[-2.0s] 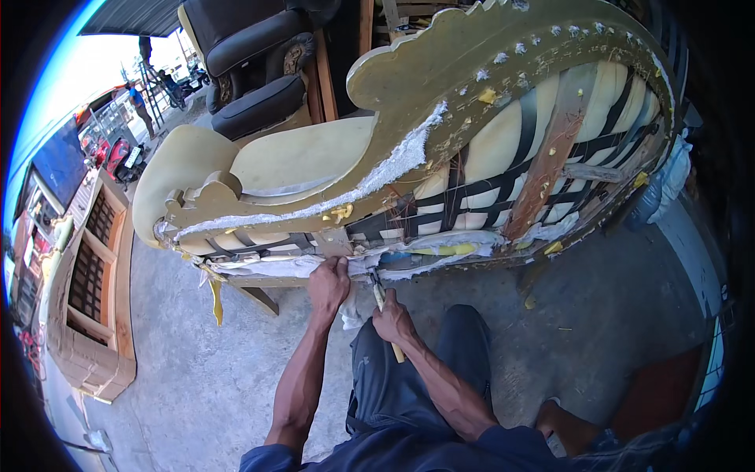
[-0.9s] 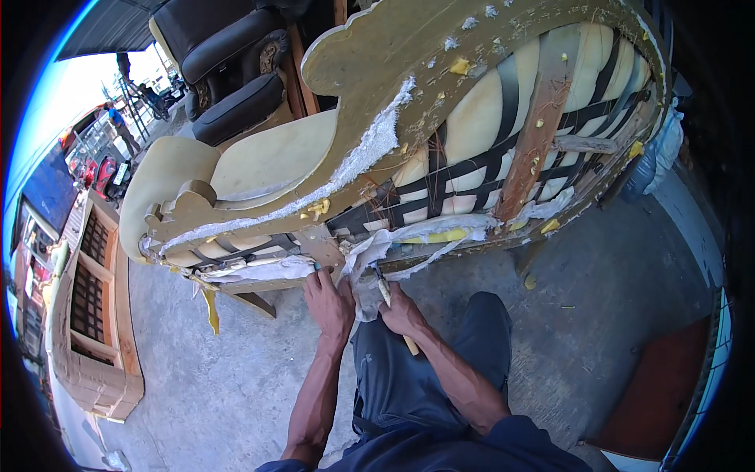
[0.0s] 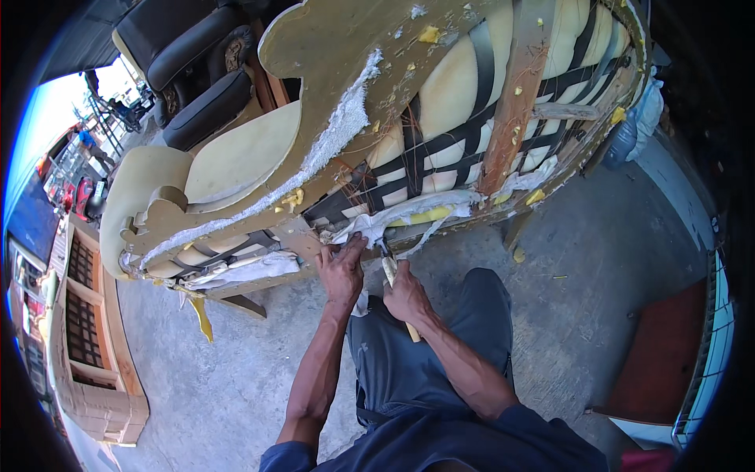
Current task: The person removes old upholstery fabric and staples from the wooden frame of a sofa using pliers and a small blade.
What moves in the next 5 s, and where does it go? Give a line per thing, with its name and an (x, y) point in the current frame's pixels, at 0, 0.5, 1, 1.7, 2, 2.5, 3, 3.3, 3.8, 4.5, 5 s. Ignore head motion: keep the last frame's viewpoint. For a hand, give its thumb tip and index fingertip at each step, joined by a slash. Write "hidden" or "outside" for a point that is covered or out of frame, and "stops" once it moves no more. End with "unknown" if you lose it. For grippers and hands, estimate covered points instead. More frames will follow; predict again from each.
pliers with pale yellow handles: (396, 287) (393, 280) (408, 281) (422, 274) (419, 276) (438, 284) (417, 279) (410, 278) (448, 298) (417, 264) (427, 285)
left hand: (357, 251)/(365, 237) (370, 259)/(377, 233) (376, 258)/(379, 229) (371, 260)/(381, 233) (371, 254)/(380, 228) (398, 245)/(395, 238) (394, 242)/(391, 230) (392, 246)/(391, 233) (402, 240)/(399, 225) (393, 243)/(395, 230) (388, 243)/(394, 234)
right hand: (389, 284)/(400, 268) (380, 270)/(405, 240) (399, 280)/(409, 258) (403, 254)/(404, 252) (399, 258)/(402, 258) (421, 275)/(422, 266) (406, 267)/(397, 261) (396, 259)/(386, 259) (430, 289)/(433, 282) (421, 227)/(398, 231) (421, 267)/(406, 260)

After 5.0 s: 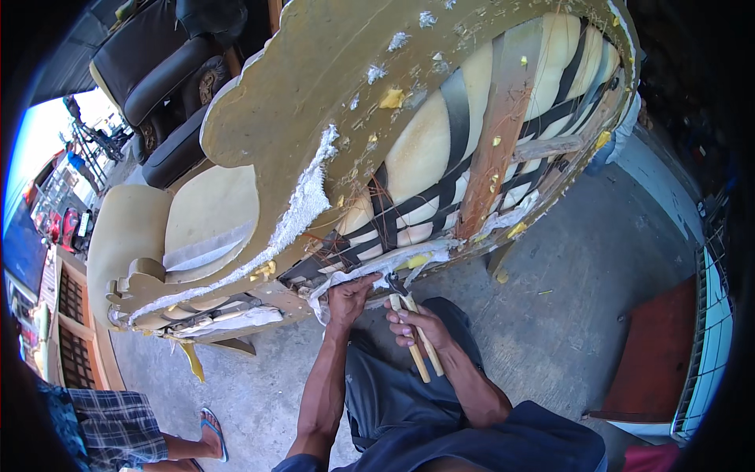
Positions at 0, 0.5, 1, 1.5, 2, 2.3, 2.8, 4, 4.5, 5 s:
pliers with pale yellow handles: (409, 323) (402, 317) (411, 312) (410, 302) (417, 318) (403, 320) (412, 315) (436, 326) (439, 318) (438, 301)
left hand: (369, 280)/(375, 271) (383, 291)/(374, 267) (377, 282)/(378, 268) (370, 278)/(370, 272) (389, 270)/(389, 257) (380, 276)/(386, 268) (383, 273)/(388, 261) (395, 273)/(399, 259) (408, 279)/(408, 257) (406, 279)/(411, 270)
right hand: (402, 307)/(388, 300) (396, 296)/(380, 288) (403, 284)/(388, 282) (401, 292)/(403, 280) (410, 302)/(400, 290) (393, 293)/(382, 291) (404, 280)/(390, 277) (424, 306)/(413, 295) (441, 299)/(421, 282) (443, 266)/(414, 267)

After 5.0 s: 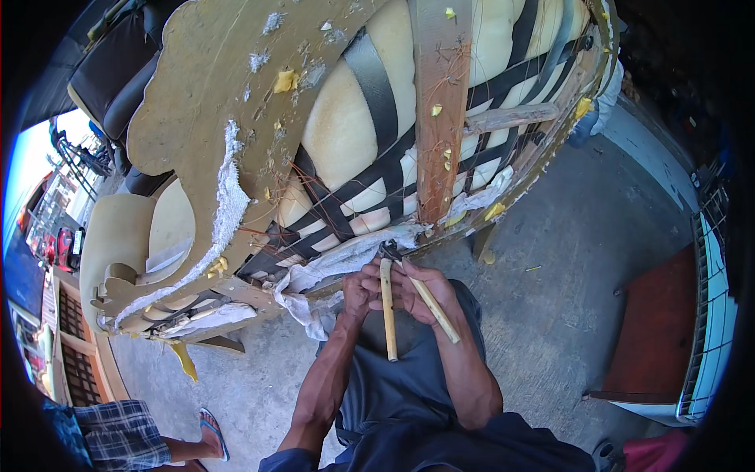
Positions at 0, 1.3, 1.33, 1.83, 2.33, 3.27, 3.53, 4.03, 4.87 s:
pliers with pale yellow handles: (405, 295) (484, 339) (497, 339) hidden hidden hidden hidden hidden hidden
long torn white fabric strip: (336, 262) (348, 249) stops
left hand: (377, 273)/(382, 263) (211, 254)/(225, 205) (176, 234)/(191, 187) (291, 180)/(295, 172) (364, 237)/(355, 256) (450, 179)/(444, 170) (439, 208)/(428, 221) (404, 166)/(397, 181) (226, 404)/(232, 403)
right hand: (408, 257)/(378, 261) (452, 321)/(441, 314) (469, 308)/(457, 304) unknown

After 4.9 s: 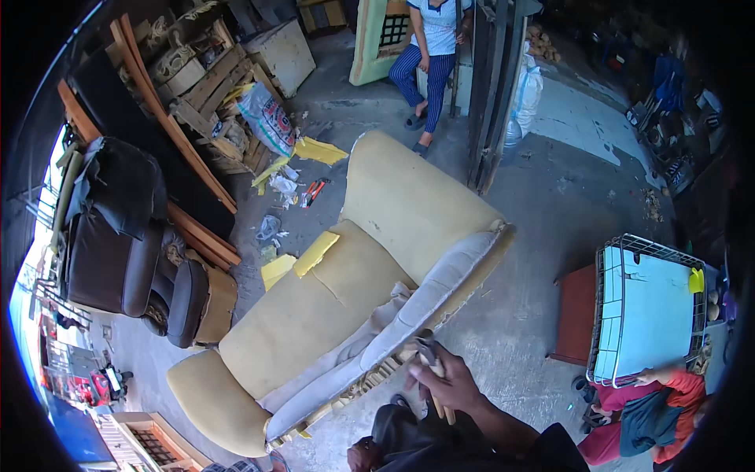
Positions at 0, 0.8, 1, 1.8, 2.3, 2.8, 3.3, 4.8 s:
pliers with pale yellow handles: (438, 378) (462, 377) (466, 346) (451, 343) (456, 331) (454, 323) (456, 317) (447, 326)
left hand: (373, 439)/(371, 437) (426, 392)/(428, 389) (441, 344)/(442, 339) (403, 335)/(404, 330) (435, 303)/(438, 297) (431, 311)/(432, 312) (436, 299)/(435, 294) (424, 300)/(435, 293)
right hand: (416, 365)/(414, 352) (458, 383)/(458, 381) (462, 354)/(462, 349) (446, 346)/(444, 338) (450, 331)/(448, 322) (450, 326)/(446, 315) (452, 318)/(447, 309) (442, 333)/(438, 315)

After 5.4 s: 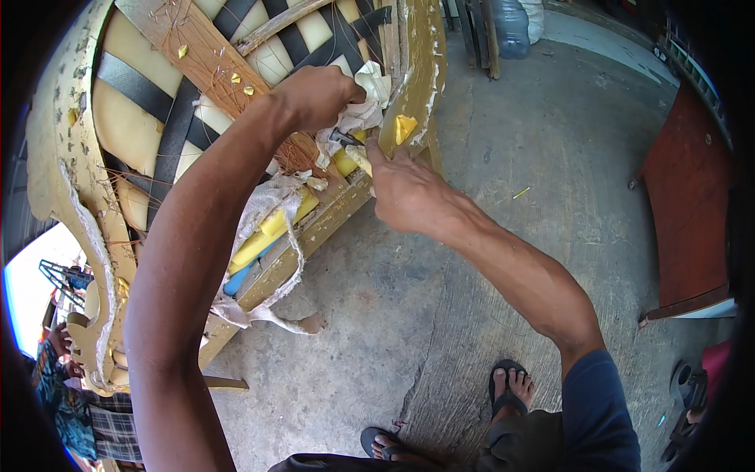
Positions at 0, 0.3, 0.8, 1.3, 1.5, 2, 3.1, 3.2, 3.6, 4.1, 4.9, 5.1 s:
pliers with pale yellow handles: (376, 169) (383, 196) (449, 277) (404, 189) (390, 196) (468, 334) (397, 202) (405, 215) (470, 280) (417, 171) (426, 249) (424, 210)
crumpled white fabric scrap: (353, 114) (342, 123) (347, 127) (363, 122) (360, 125) (379, 134) (369, 123) (366, 132) (387, 146) (377, 148) (374, 159) (373, 164)
left hand: (330, 103)/(353, 98) (327, 105)/(351, 102) (323, 105)/(353, 101) (337, 110)/(362, 103) (336, 112)/(365, 103) (346, 118)/(358, 117) (357, 106)/(350, 106) (354, 107)/(352, 105) (358, 89)/(361, 87) (361, 104)/(363, 100) stops
right hand: (380, 181)/(386, 137) (375, 204)/(394, 192) (445, 292)/(453, 277) (380, 191)/(391, 155) (371, 196)/(384, 163) (445, 306)/(453, 293) (386, 205)/(396, 200) (394, 216)/(405, 207) (455, 289)/(468, 270) (420, 192)/(421, 140) (419, 256)/(423, 208) (408, 210)/(421, 168)

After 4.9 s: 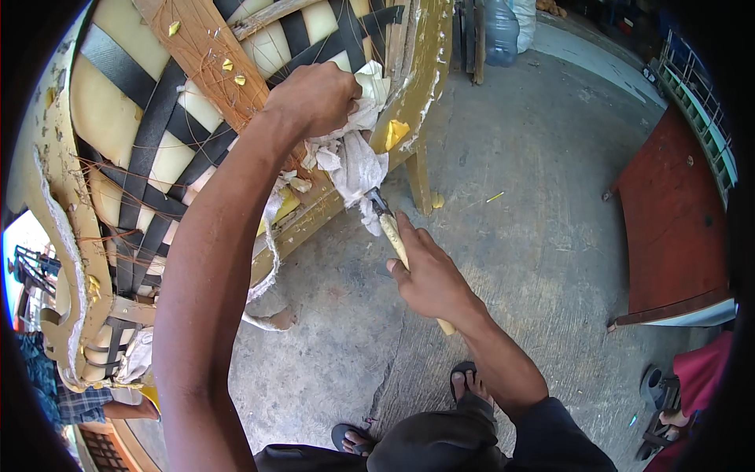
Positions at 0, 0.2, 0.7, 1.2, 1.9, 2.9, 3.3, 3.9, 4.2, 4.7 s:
pliers with pale yellow handles: (405, 254) (405, 214) (362, 195) (363, 241) (360, 213) (373, 209) (423, 149) (353, 213) (359, 193) (398, 377)
crumpled white fabric scrap: (357, 159) (355, 164) (351, 147) (361, 154) (359, 152) (356, 137) (355, 159) (355, 141) (351, 145) (355, 158)
left hand: (344, 104)/(347, 100) (349, 105)/(350, 101) (351, 105)/(347, 104) (351, 107)/(349, 105) (351, 106)/(349, 103) (331, 109)/(347, 103) stops
right hand: (397, 260)/(403, 212) (389, 214)/(404, 171) (359, 214)/(369, 163) (355, 251)/(369, 224) (351, 217)/(365, 190) (351, 189)/(353, 193) (410, 157)/(410, 142) (338, 207)/(353, 167) (367, 195)/(368, 169) (400, 358)/(385, 347)

